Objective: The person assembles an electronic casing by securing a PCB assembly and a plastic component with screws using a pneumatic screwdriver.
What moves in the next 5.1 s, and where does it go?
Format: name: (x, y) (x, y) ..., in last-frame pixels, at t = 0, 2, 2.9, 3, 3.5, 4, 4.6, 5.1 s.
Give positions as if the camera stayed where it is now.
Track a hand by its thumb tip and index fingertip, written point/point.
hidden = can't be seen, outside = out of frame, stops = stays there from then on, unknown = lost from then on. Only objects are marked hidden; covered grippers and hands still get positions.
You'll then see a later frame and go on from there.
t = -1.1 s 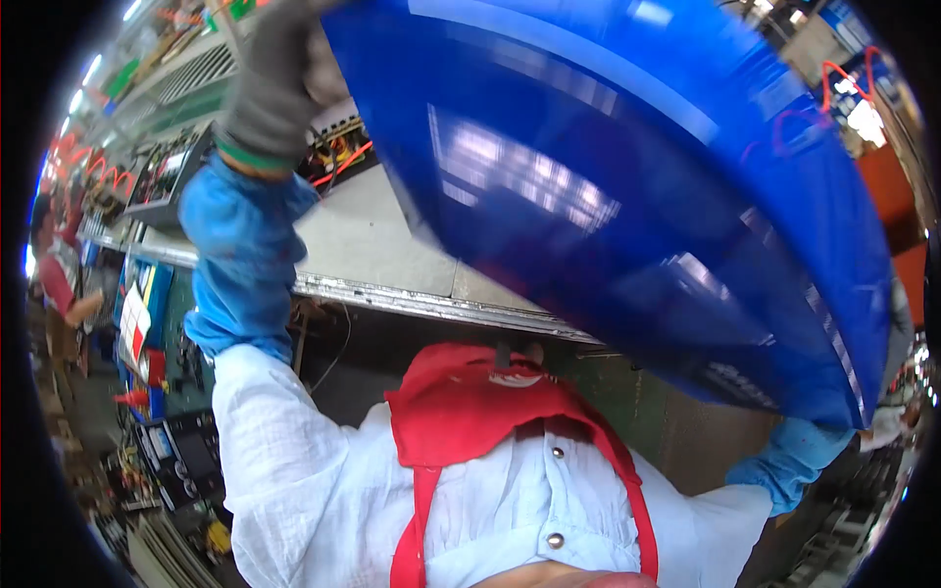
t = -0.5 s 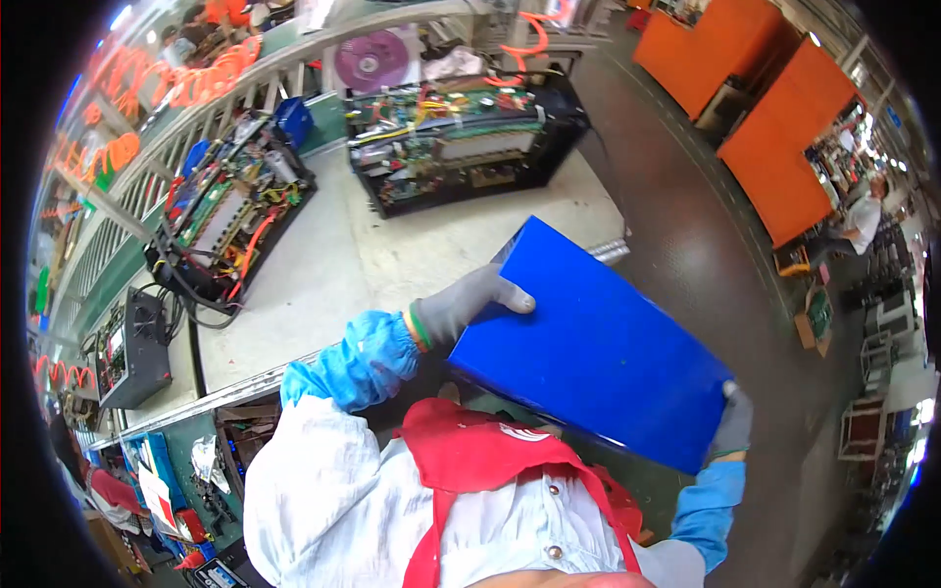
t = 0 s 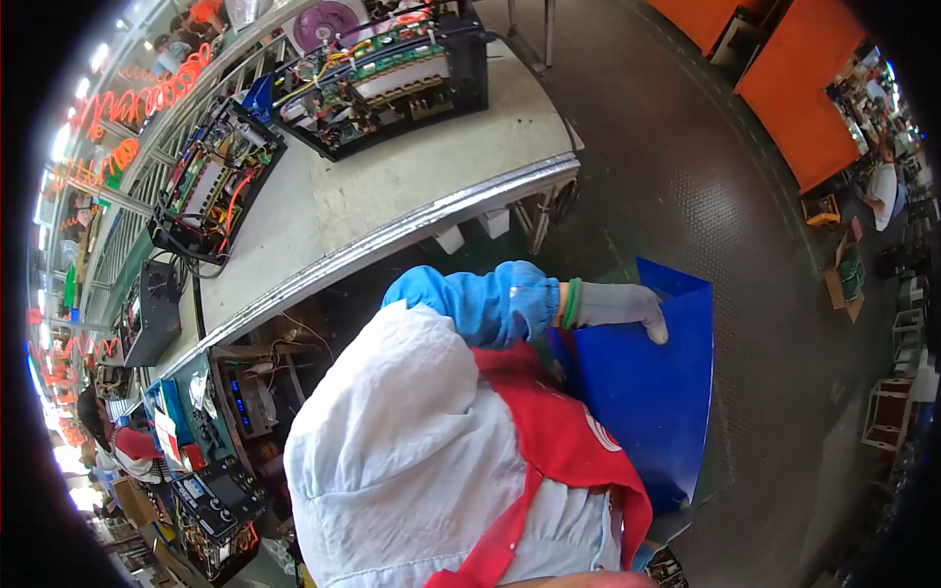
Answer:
blue metal casing cover: (647, 390) (783, 573) outside outside outside outside outside outside
left hand: (667, 337)/(676, 338) (824, 552)/(815, 554) outside outside unknown
right hand: (689, 500)/(682, 488) outside outside outside outside outside outside outside

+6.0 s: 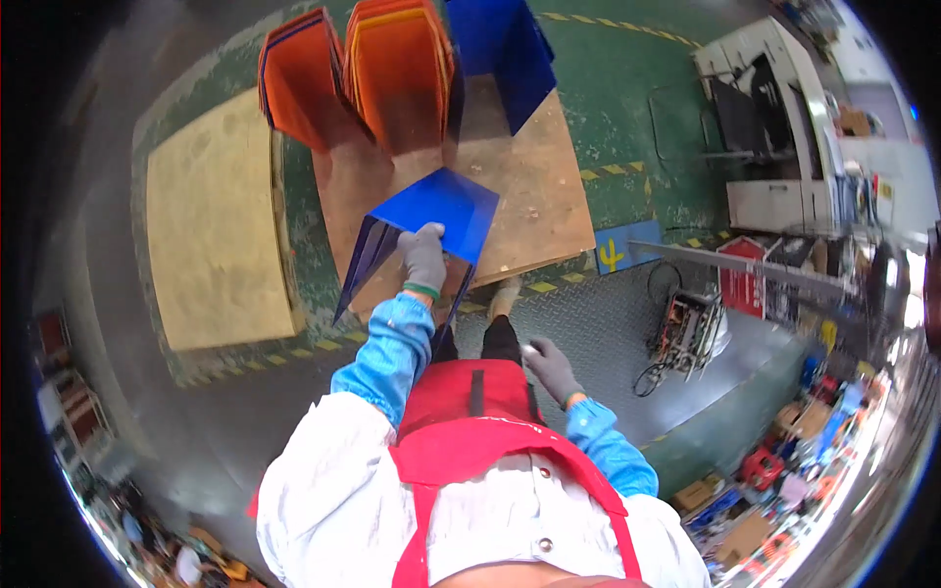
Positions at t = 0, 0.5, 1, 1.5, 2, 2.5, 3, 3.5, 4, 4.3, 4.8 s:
blue metal casing cover: (429, 228) (502, 191) (511, 177) (526, 153) (525, 63) (511, 80) (521, 83) stops
left hand: (438, 224)/(435, 231) (481, 160)/(467, 158) (441, 191)/(434, 194) (462, 146)/(459, 148) (472, 68)/(465, 73) (479, 149)/(472, 149) (445, 377)/(442, 371) (381, 470)/(378, 463) (377, 495)/(374, 492) (335, 514)/(331, 511) (282, 517)/(281, 516)
right hand: (523, 352)/(529, 340) (529, 220)/(536, 227) (538, 195)/(543, 202) (565, 158)/(572, 163) (568, 49)/(570, 52) (540, 65)/(553, 50) (564, 135)/(575, 127) (354, 282)/(359, 279) (296, 317)/(294, 311) (231, 436)/(230, 431) (192, 366)/(189, 362)

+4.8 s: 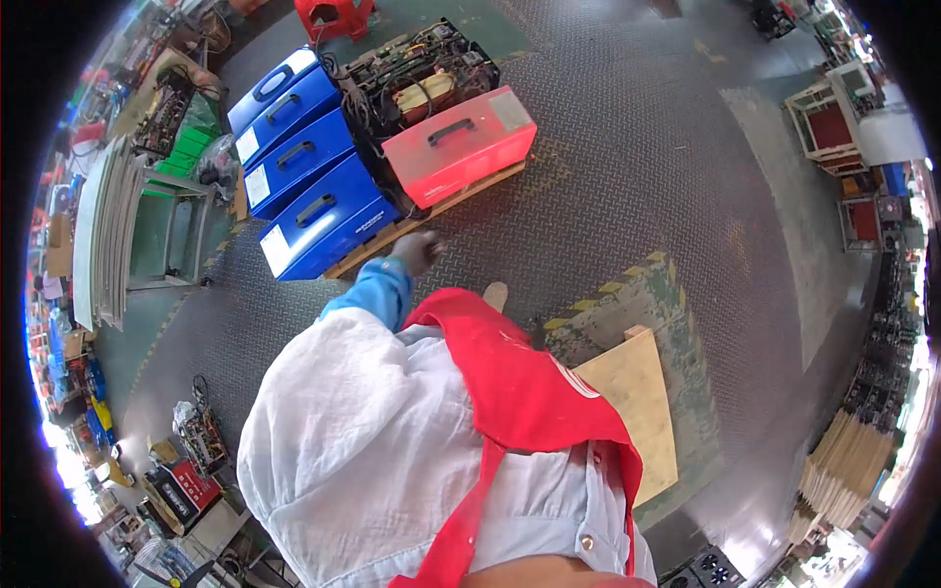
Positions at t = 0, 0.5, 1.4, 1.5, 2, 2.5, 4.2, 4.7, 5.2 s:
left hand: (432, 235)/(431, 241) (523, 131)/(526, 134) (471, 32)/(475, 32) (473, 2)/(476, 1) (424, 2)/outside (405, 17)/(407, 15) outside (254, 13)/(255, 11) (167, 35)/(168, 36)
right hand: (578, 410)/(583, 410) (666, 325)/(670, 326) (623, 73)/(621, 75) (611, 66)/(608, 68) outside outside outside outside outside

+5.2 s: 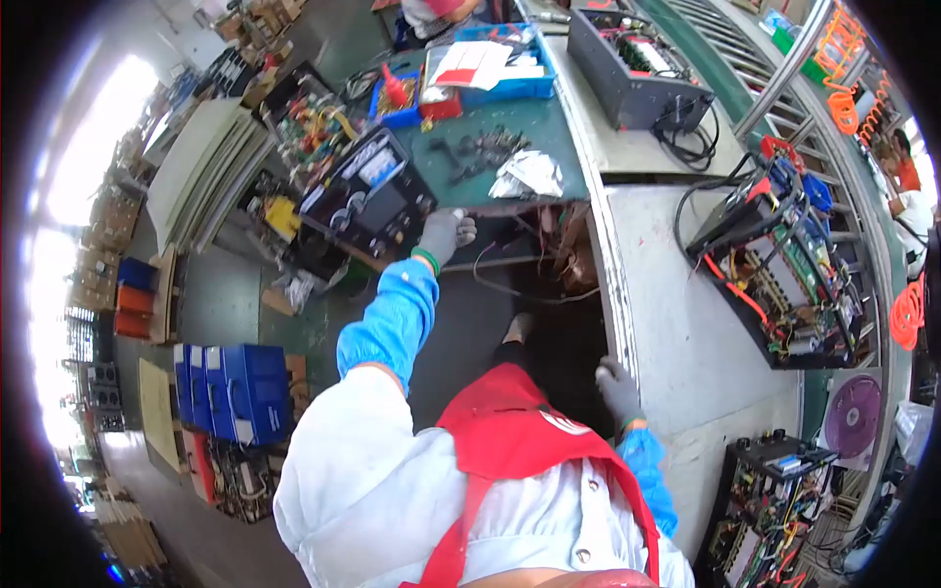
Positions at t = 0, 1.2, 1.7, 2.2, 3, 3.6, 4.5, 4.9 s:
open black welder chassis with thick looped cable: (779, 272) (777, 262) (744, 288) (746, 291) (747, 293) (742, 278) (743, 268) (739, 259)
pale grey conveyor tray board: (698, 301) (698, 301) (698, 301) (698, 301) (698, 301) (698, 301) (698, 301) (652, 282)
left hand: (452, 218)/(456, 218) (706, 243)/(697, 234) (690, 191)/(683, 188) (680, 205)/(671, 196) (673, 211)/(654, 172) (677, 193)/(669, 183) (671, 182)/(663, 176) (663, 174)/(655, 169)
right hand: (600, 371)/(603, 360) (816, 359)/(817, 361) (735, 396)/(739, 399) (733, 405)/(740, 409) (735, 408)/(737, 412) (736, 392)/(741, 395) (732, 379)/(734, 392) (723, 373)/(731, 379)

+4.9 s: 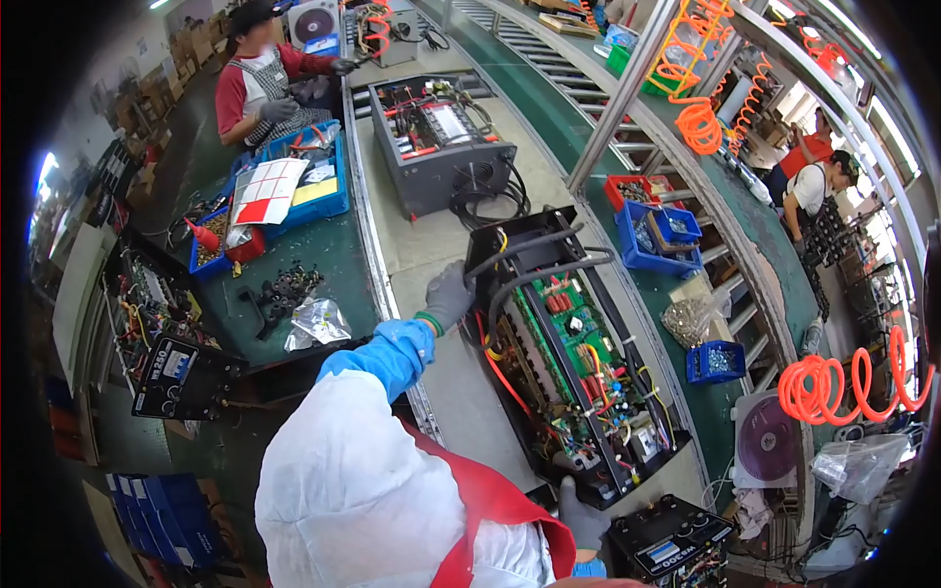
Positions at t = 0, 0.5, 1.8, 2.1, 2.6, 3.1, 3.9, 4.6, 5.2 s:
open black welder chassis with thick looped cable: (570, 360) (558, 328) (484, 167) (476, 156) (440, 123) stops
open black welder chassis with green PCB and fan: (669, 544) (669, 544) (669, 544) (669, 544) (669, 544) (669, 544) outside (621, 587) (573, 507)
pale grey conveyor tray board: (493, 382) (494, 334) (422, 192) (426, 183) (452, 158) (425, 148) stops
pale grey conveyor tray board: hidden hidden hidden hidden (596, 567) (596, 567) (596, 567) (596, 567) (563, 503)
left hand: (472, 279)/(464, 274) (457, 242)/(450, 236) (523, 222)/(523, 202) (508, 194)/(509, 176) (470, 134)/(464, 117) (521, 306)/(538, 289) (619, 533)/(627, 522) (534, 491)/(536, 481) (508, 401)/(510, 381)
right hand: (564, 485)/(582, 482) (551, 445)/(566, 443) (469, 258)/(482, 237) (471, 247)/(493, 240) (474, 417)/(482, 415) (473, 559)/(473, 560) outside outside outside

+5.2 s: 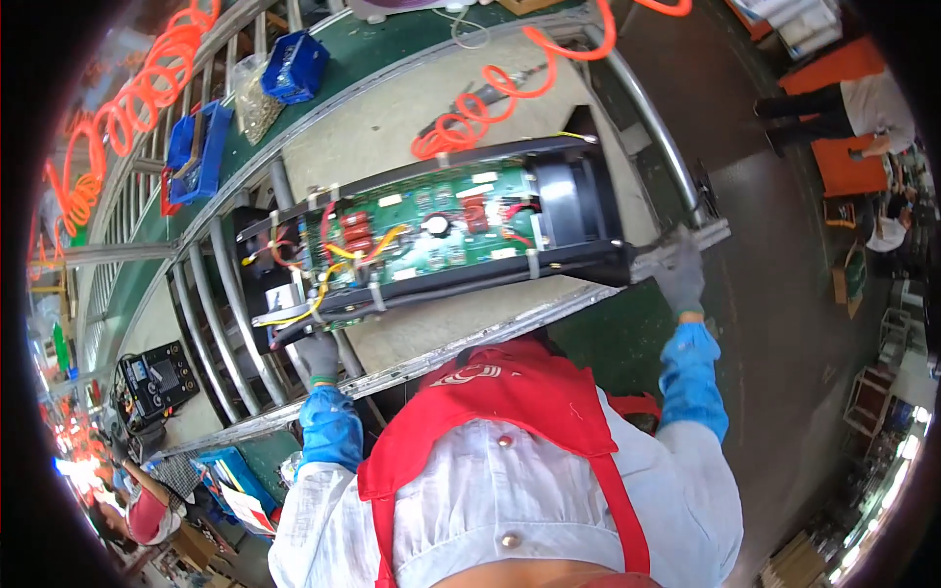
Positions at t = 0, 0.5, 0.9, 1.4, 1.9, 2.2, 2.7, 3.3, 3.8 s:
open black welder chassis with green PCB and fan: (434, 235) (373, 262) (396, 245) (396, 245) (396, 245) (393, 244) (398, 261) (368, 272) (306, 302)
pale grey conveyor tray board: (463, 220) (425, 216) (441, 221) (441, 221) (441, 221) (429, 217) (436, 179) (400, 188) (368, 264)
pneumatic screwdriver with orange coiled hose: (478, 103) (478, 103) (478, 103) (478, 103) (478, 103) (478, 103) (478, 103) (541, 116) (634, 208)
left hand: (323, 315)/(311, 309) (297, 344)/(297, 340) (352, 334)/(350, 340) (489, 382)/(480, 364) (471, 359)/(425, 339) (499, 247)/(467, 233) (488, 272)/(452, 256) (439, 282)/(405, 268) (331, 328)/(309, 314)
right hand: (659, 266)/(686, 239) (693, 184)/(692, 185) (798, 217)/(778, 196) (517, 252)/(497, 215) (686, 146)/(680, 125) (582, 197)/(556, 192) (523, 103)/(519, 85) (567, 126)/(574, 124) (660, 210)/(661, 199)

